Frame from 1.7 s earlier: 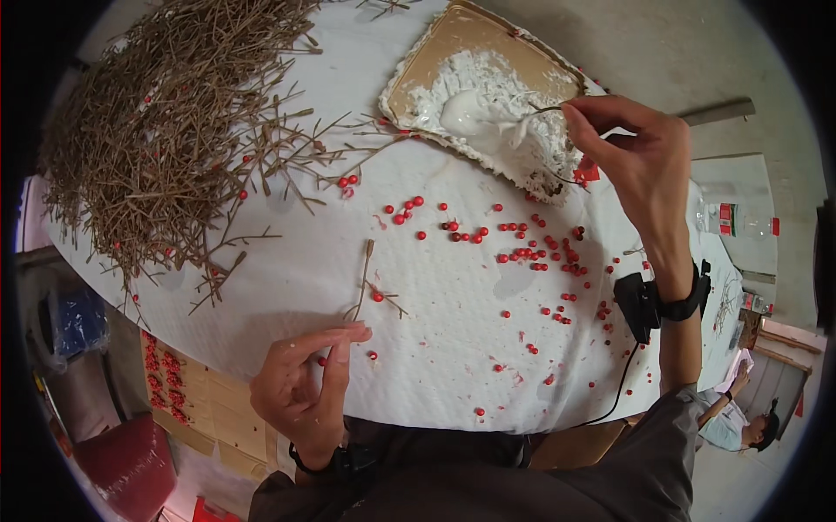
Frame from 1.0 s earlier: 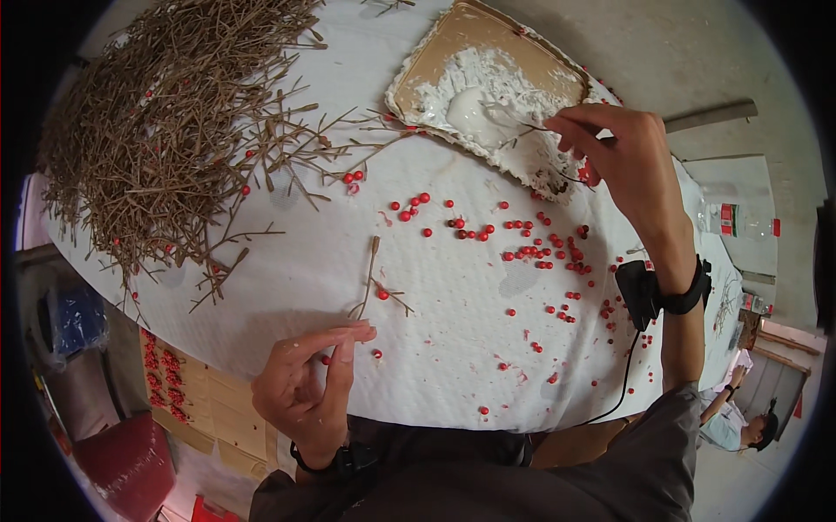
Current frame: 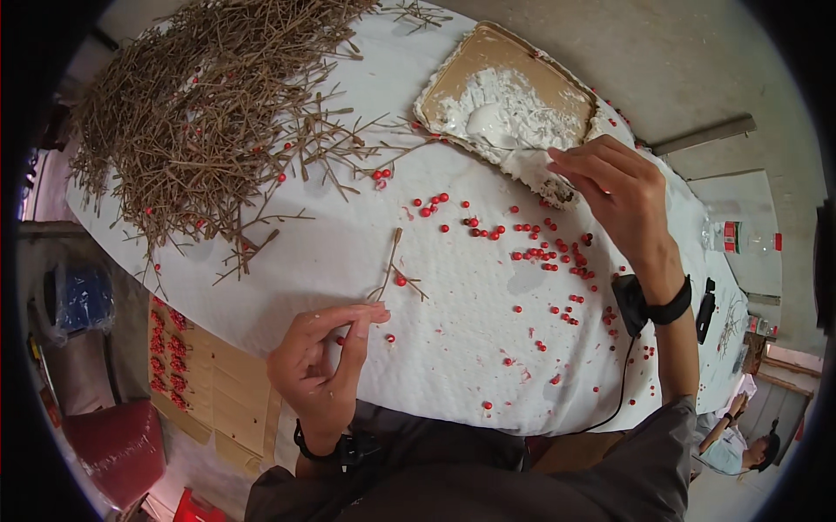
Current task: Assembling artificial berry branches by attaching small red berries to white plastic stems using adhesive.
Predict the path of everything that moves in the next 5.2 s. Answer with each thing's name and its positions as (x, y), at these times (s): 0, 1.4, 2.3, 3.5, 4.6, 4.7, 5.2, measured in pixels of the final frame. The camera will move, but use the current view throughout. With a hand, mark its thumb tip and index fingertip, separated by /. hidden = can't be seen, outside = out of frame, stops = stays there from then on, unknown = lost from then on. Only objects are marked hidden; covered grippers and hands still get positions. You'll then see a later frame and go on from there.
forked twig coated in white glue: (520, 147) (530, 140) (529, 130) (551, 155) (570, 150) (568, 142) (576, 135)
right hand: (570, 163)/(562, 149) (573, 154)/(569, 145) (574, 150)/(570, 134) (580, 152)/(573, 155) (606, 154)/(595, 159) (605, 152)/(596, 151) (609, 149)/(605, 135)

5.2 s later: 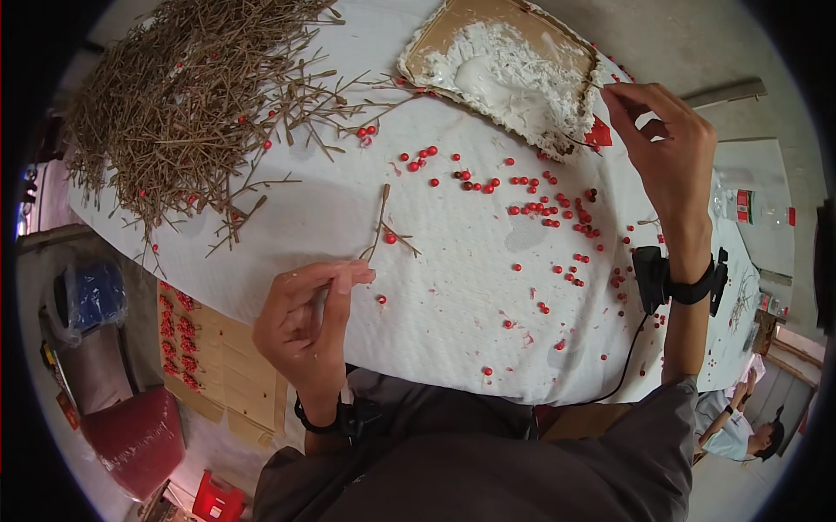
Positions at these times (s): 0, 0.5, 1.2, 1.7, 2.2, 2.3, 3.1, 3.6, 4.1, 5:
forked twig coated in white glue: (577, 87) (561, 101) (638, 192) (538, 114) (514, 119) (515, 119) (508, 127) (505, 121) (499, 120) (498, 119)
thin glue applicator stem: (581, 144) (581, 144) (581, 144) (581, 144) (581, 141) (579, 143) (607, 141) (586, 142) (592, 143) (602, 119)
left hand: (341, 275)/(340, 267) (343, 273)/(339, 263) (636, 258)/(625, 204) (534, 147)/(542, 144) (523, 160)/(530, 161) (522, 160)/(530, 162) (513, 170)/(524, 170) (510, 163)/(521, 165) (506, 165)/(512, 165) (503, 163)/(510, 163)
right hand: (614, 102)/(609, 87) (606, 105)/(601, 86) (652, 223)/(612, 197) (626, 208)/(624, 186) (611, 163)/(610, 142) (608, 162)/(606, 143) (639, 158)/(630, 135) (630, 169)/(616, 145) (625, 169)/(620, 160) (627, 131)/(617, 138)

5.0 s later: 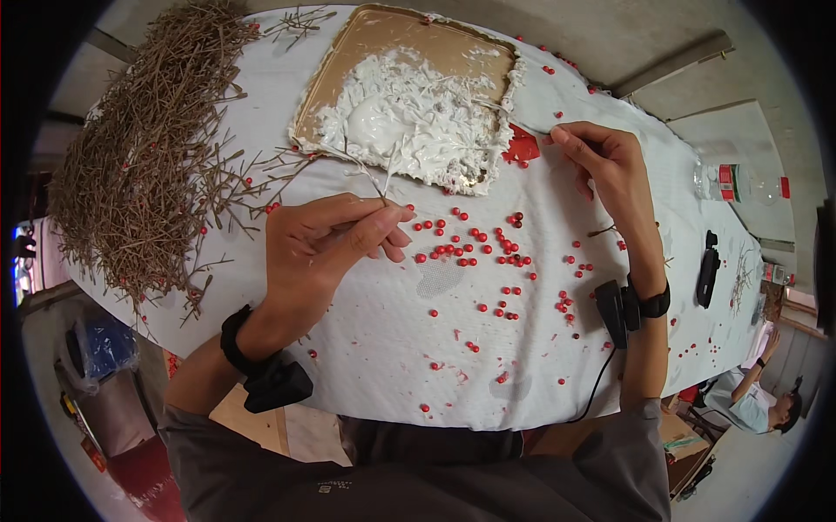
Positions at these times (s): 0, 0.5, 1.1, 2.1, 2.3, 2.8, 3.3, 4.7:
forked twig coated in white glue: (379, 172) (371, 175) (372, 177) (399, 166) (387, 159) (377, 152) (365, 146) (390, 158)
thin glue applicator stem: (522, 127) (546, 121) (561, 108) (475, 156) (491, 150) (449, 185) (520, 162) (461, 187)
left hand: (388, 219)/(404, 212) (384, 218)/(397, 212) (382, 221)/(398, 214) (387, 215)/(410, 213) (383, 208)/(409, 205) (372, 194)/(404, 214) (363, 192)/(396, 191) (384, 212)/(409, 207)
right hand: (558, 132)/(550, 141) (597, 133)/(591, 142) (605, 132)/(600, 129) (535, 197)/(529, 188) (552, 181)/(539, 174) (492, 221)/(483, 222) (558, 191)/(541, 201) (540, 212)/(534, 201)

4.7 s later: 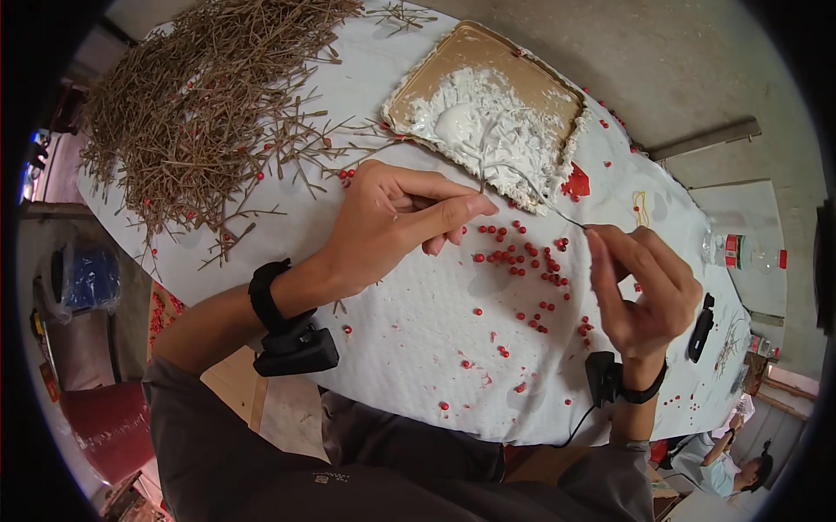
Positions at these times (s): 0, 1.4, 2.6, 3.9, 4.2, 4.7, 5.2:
forked twig coated in white glue: (485, 159) (493, 160) (508, 186) (495, 169) (494, 170) stops
thin glue applicator stem: (542, 200) (613, 171) (559, 199) (561, 202) (518, 214) (550, 207) (556, 215)
left hand: (469, 204)/(487, 207) (471, 203)/(488, 210) (482, 224)/(495, 235) (478, 205)/(497, 211) (480, 207)/(497, 211) (474, 192)/(495, 203) (472, 194)/(493, 201)
right hand: (601, 235)/(600, 224) (643, 210)/(634, 196) (607, 209)/(596, 202) (601, 232)/(600, 226) (560, 244)/(551, 239) (586, 236)/(580, 221) (581, 250)/(583, 235)

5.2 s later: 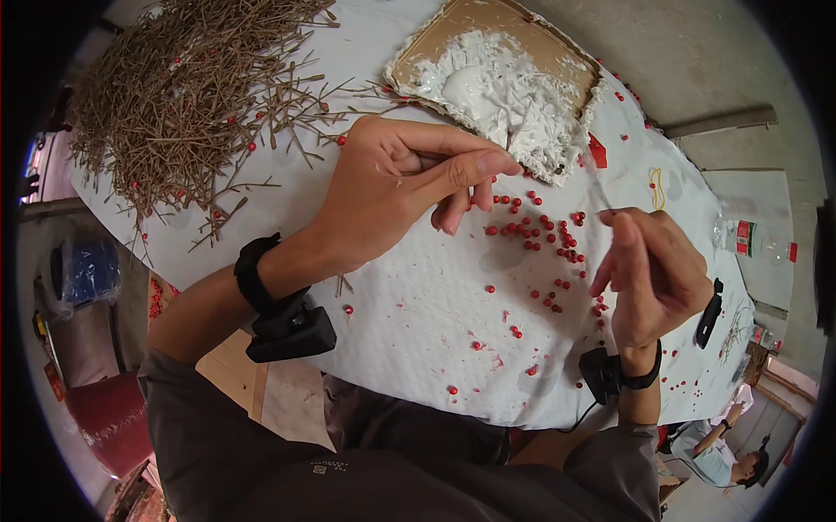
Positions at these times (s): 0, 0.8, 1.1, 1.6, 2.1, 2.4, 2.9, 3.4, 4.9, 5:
forked twig coated in white glue: (507, 128) (502, 116) (498, 110) (503, 114) (522, 135) (523, 124) (518, 120) (527, 129) (530, 143) (531, 144)
thin glue applicator stem: (577, 187) (535, 179) (587, 176) (524, 179) (544, 175) (609, 134) (557, 207) (582, 153) (581, 170) (577, 173)
left hand: (488, 158)/(509, 168) (487, 155)/(508, 158) (488, 152)/(506, 156) (488, 154)/(508, 158) (484, 144)/(498, 163) (476, 129)/(493, 150) (466, 127)/(487, 141) (480, 141)/(491, 166) (489, 154)/(500, 181) (490, 153)/(500, 181)
right hand: (604, 226)/(606, 210) (573, 225)/(571, 211) (603, 228)/(605, 213) (560, 226)/(555, 213) (580, 207)/(573, 199) (629, 195)/(625, 183) (600, 252)/(596, 238) (604, 199)/(604, 184) (626, 204)/(625, 187) (623, 201)/(623, 184)

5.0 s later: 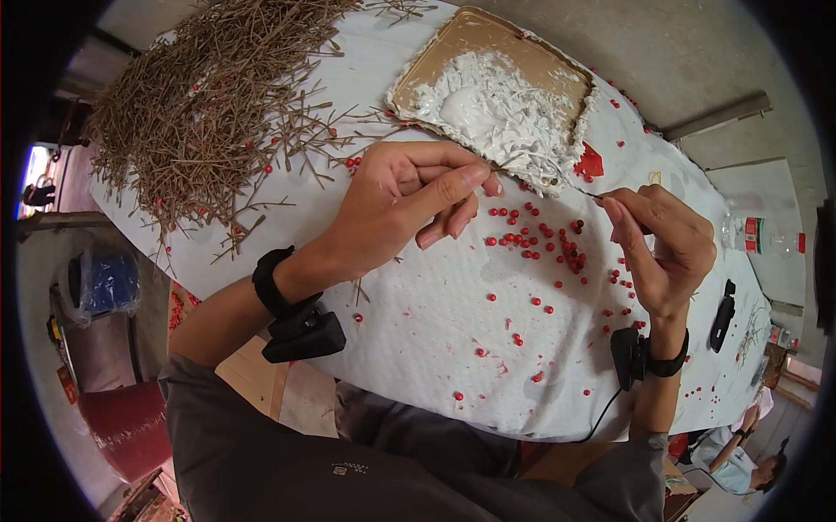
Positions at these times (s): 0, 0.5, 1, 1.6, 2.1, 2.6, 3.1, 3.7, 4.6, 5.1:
forked twig coated in white glue: (517, 157) (510, 148) (506, 141) (502, 133) (490, 123) (504, 140) (481, 125) (500, 145) (486, 134) (478, 126)
thin glue applicator stem: (566, 181) (622, 166) (585, 174) (523, 185) (552, 171) (585, 157) (638, 183) (592, 198) (572, 168) (585, 156)
left hand: (478, 168)/(491, 194) (469, 161)/(486, 179) (462, 164)/(480, 171) (458, 154)/(476, 154) (456, 141)/(472, 154) (465, 159)/(482, 175) (452, 143)/(465, 150) (475, 174)/(488, 175) (471, 167)/(476, 169) (462, 153)/(466, 153)
right hand: (613, 205)/(611, 188) (649, 205)/(645, 189) (636, 221)/(630, 203) (553, 235)/(539, 227) (589, 221)/(579, 210) (631, 193)/(616, 183) (682, 223)/(677, 200) (640, 221)/(630, 208) (607, 212)/(600, 201) (640, 201)/(630, 184)

